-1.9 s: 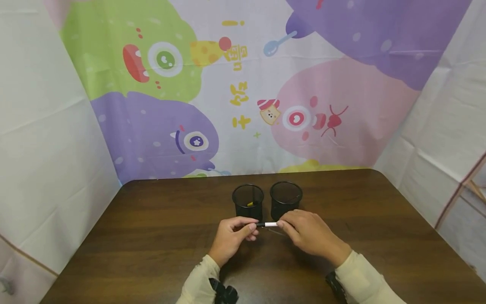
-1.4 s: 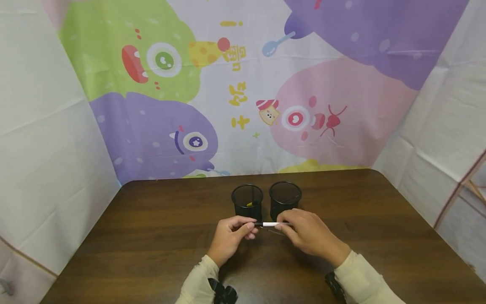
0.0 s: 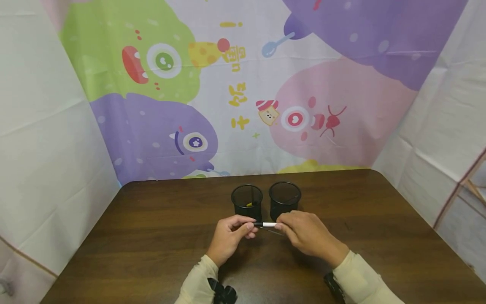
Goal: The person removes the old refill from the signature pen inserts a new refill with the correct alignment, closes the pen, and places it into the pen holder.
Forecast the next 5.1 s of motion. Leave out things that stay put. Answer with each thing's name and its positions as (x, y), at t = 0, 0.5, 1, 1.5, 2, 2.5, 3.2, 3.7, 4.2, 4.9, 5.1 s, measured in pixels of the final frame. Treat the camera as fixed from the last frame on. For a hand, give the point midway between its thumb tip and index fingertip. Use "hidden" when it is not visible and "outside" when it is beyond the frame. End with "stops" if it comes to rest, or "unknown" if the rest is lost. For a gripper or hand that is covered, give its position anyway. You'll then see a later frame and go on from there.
black and white signature pen: (264, 225) (264, 225) (261, 225) (256, 224) (244, 221) (235, 208) (228, 196) (229, 194) (237, 196) (243, 205) (244, 206)
left hand: (252, 219) (252, 218) (249, 216) (243, 212) (230, 206) (221, 193) (214, 184) (215, 183) (231, 184) (241, 194) (242, 196)

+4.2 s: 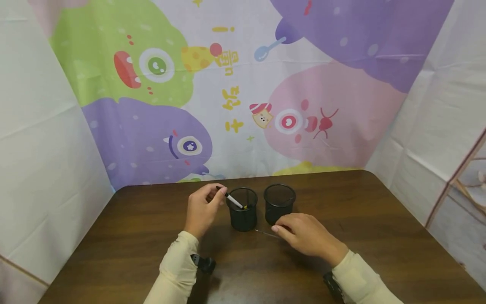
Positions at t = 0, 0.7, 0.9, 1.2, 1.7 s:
black and white signature pen: (232, 199) (237, 207) (239, 209) hidden hidden
left hand: (225, 187) (236, 197) (237, 198) (239, 202) (239, 208)

